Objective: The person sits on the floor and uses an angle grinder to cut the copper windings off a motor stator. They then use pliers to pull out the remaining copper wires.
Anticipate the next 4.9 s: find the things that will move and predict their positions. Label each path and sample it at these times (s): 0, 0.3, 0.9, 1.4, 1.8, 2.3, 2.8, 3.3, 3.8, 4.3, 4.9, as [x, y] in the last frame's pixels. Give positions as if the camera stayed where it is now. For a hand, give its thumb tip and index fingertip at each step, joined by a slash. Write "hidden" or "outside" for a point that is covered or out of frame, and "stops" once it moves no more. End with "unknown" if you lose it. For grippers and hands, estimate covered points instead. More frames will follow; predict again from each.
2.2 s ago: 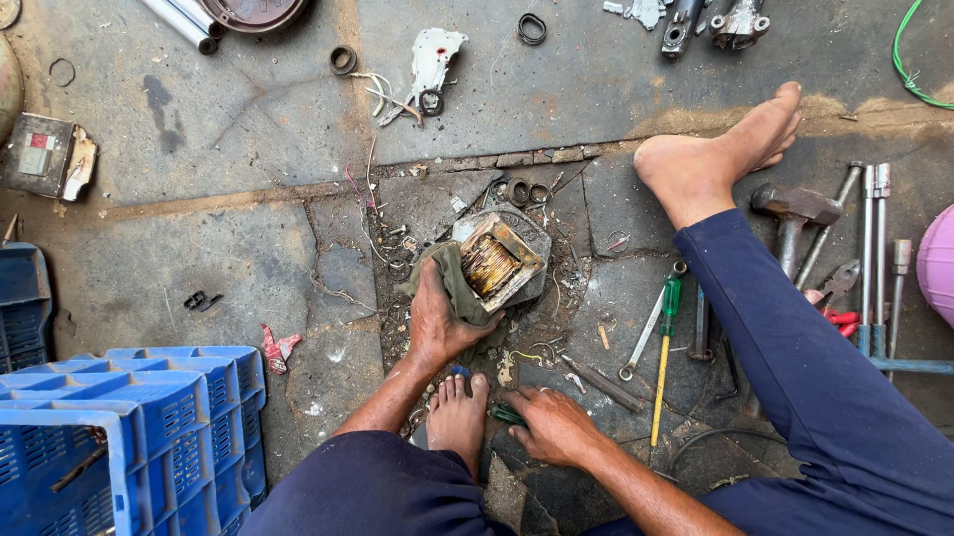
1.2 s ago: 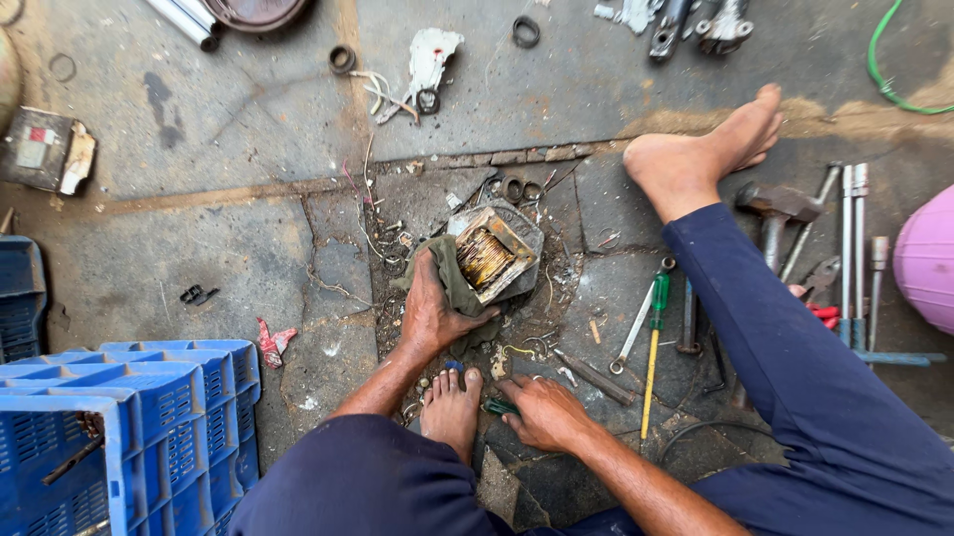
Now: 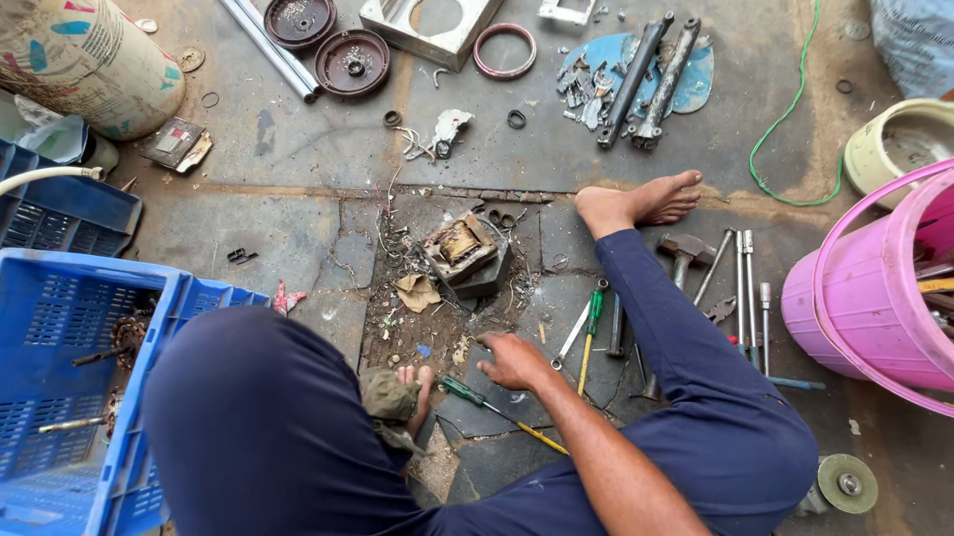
olive green rag: [388, 402] [354, 361] [259, 244] [205, 247] [232, 229] [295, 247] [312, 287] [319, 271] [297, 277] [302, 296] [302, 296]
green-handled screwdriver with partly yellow shaft: [504, 414] [504, 414] [504, 414] [569, 378] [615, 353] [623, 273] [618, 300] [618, 300] [541, 295] [627, 240] [639, 236]
left hand: [427, 386]/[435, 372] [401, 369]/[413, 356] [265, 212]/[277, 219] [217, 220]/[227, 221] [234, 189]/[242, 190] [273, 247]/[298, 216] [306, 265]/[334, 243] [277, 317]/[299, 283] [365, 312]/[359, 269] [467, 312]/[424, 249] [462, 301]/[424, 244]
right hand: [481, 365]/[481, 335] [515, 355]/[514, 326] [519, 237]/[533, 216] [518, 310]/[523, 285] [616, 345]/[623, 316] [643, 315]/[642, 277] [442, 423]/[432, 375] [467, 407]/[463, 370] [540, 304]/[548, 294] [619, 260]/[633, 245] [542, 313]/[555, 296]

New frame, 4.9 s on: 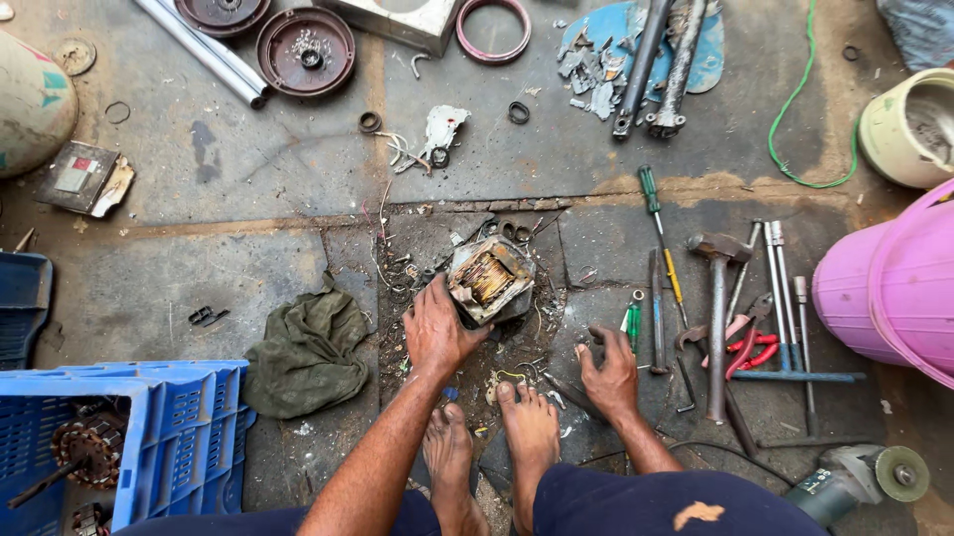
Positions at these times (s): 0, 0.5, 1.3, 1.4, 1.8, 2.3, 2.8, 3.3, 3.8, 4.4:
angle grinder: [850, 485] [849, 477] [856, 474] [867, 470] [709, 374] [634, 336] [646, 350] [654, 340] [618, 317] [617, 319]
left hand: [489, 332]/[437, 274] [478, 354]/[431, 271] [409, 321]/[395, 292] [425, 320]/[414, 294] [631, 436]/[618, 372] [642, 436]/[625, 394] [647, 457]/[633, 421] [553, 445]/[525, 436] [498, 347]/[445, 264] [499, 338]/[463, 269]
right hand: [580, 338]/[592, 318] [800, 435]/[856, 448] [774, 460]/[792, 453] [790, 450]/[812, 439] [683, 393]/[693, 361] [683, 330]/[629, 323] [696, 355]/[637, 354] [640, 357]/[654, 342] [606, 342]/[649, 288] [605, 346]/[655, 293]

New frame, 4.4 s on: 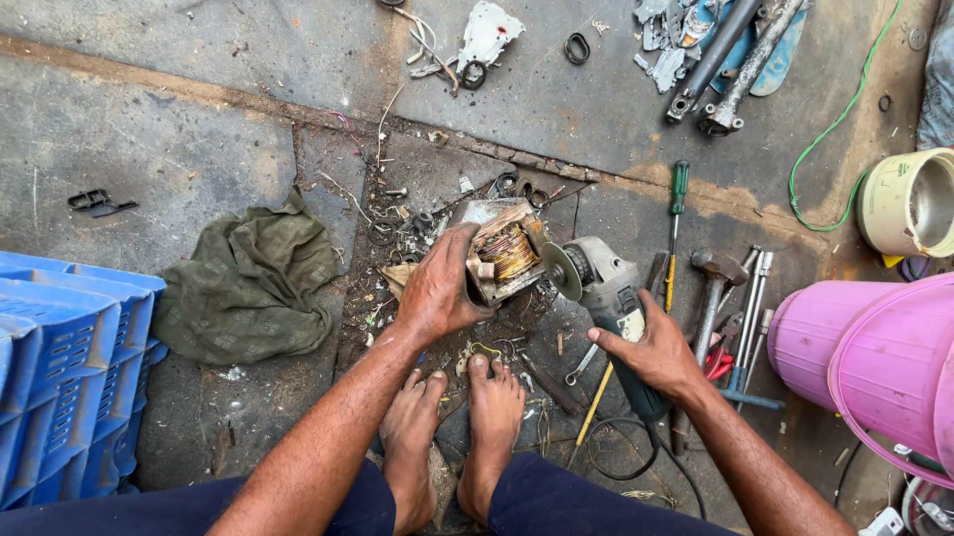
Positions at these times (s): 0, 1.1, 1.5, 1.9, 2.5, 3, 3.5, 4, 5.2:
copper-wound motor stator: [505, 253] [504, 255] [502, 253] [501, 255] [498, 256] [497, 255] [497, 256] [495, 255] [609, 365]
angle grinder: [617, 317] [620, 313] [623, 312] [625, 311] [626, 313] [628, 311] [628, 311] [630, 308] [902, 458]
right hand: [593, 339]/[647, 292] [597, 337]/[650, 294] [595, 335]/[650, 291] [598, 334]/[651, 289] [601, 335]/[654, 290] [604, 339]/[658, 294] [604, 342]/[659, 297] [605, 338]/[660, 294] [860, 509]/[944, 429]

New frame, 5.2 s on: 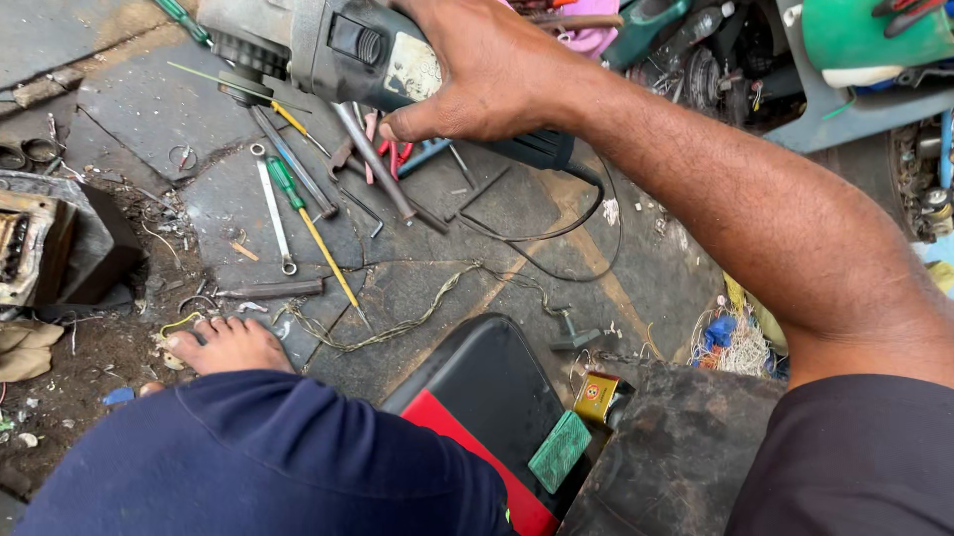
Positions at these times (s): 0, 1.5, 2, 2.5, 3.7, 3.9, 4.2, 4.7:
copper-wound motor stator: [27, 249] [27, 249] [27, 249] [27, 249] outside outside outside outside
angle grinder: [373, 63] hidden hidden [97, 124] [218, 173] [219, 171] [227, 170] [230, 171]

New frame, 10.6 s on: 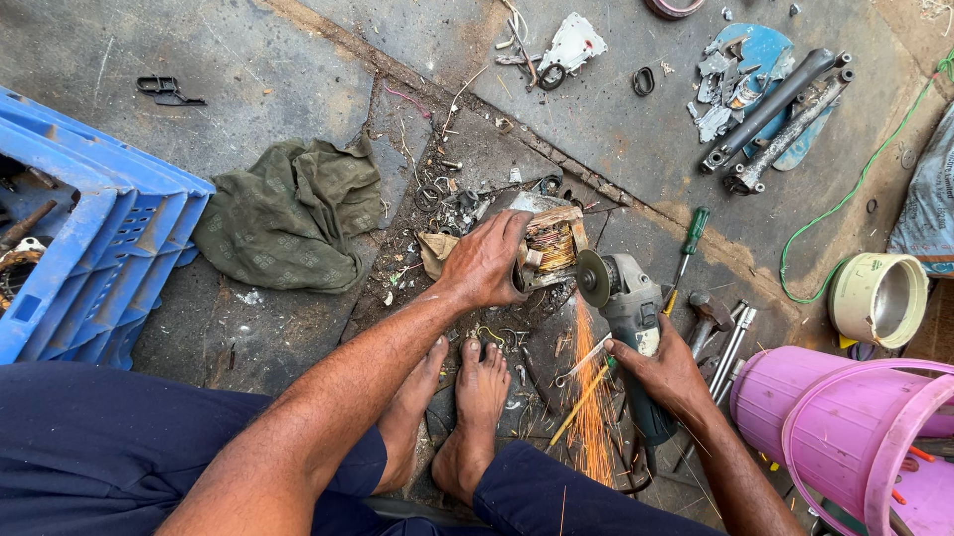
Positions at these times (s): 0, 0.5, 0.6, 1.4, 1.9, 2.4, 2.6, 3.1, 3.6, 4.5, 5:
angle grinder: [637, 328] [634, 328] [634, 328] [634, 327] [635, 328] [673, 329] [670, 331] [642, 343] [630, 341] [669, 361] [655, 363]
left hand: [525, 293]/[526, 213] [524, 294]/[525, 212] [524, 294]/[525, 212] [527, 293]/[524, 212] [526, 294]/[524, 212] [519, 298]/[522, 212] [519, 295]/[523, 214] [523, 295]/[527, 213] [515, 299]/[524, 211] [587, 224]/[586, 222] [500, 197]/[528, 156]
right hand: [610, 345]/[663, 316] [610, 343]/[652, 318] [609, 343]/[653, 318] [608, 344]/[659, 318] [607, 343]/[661, 318] [645, 344]/[682, 315] [644, 349]/[683, 317] [622, 356]/[665, 336] [609, 356]/[653, 330] [655, 365]/[685, 358] [642, 367]/[674, 362]

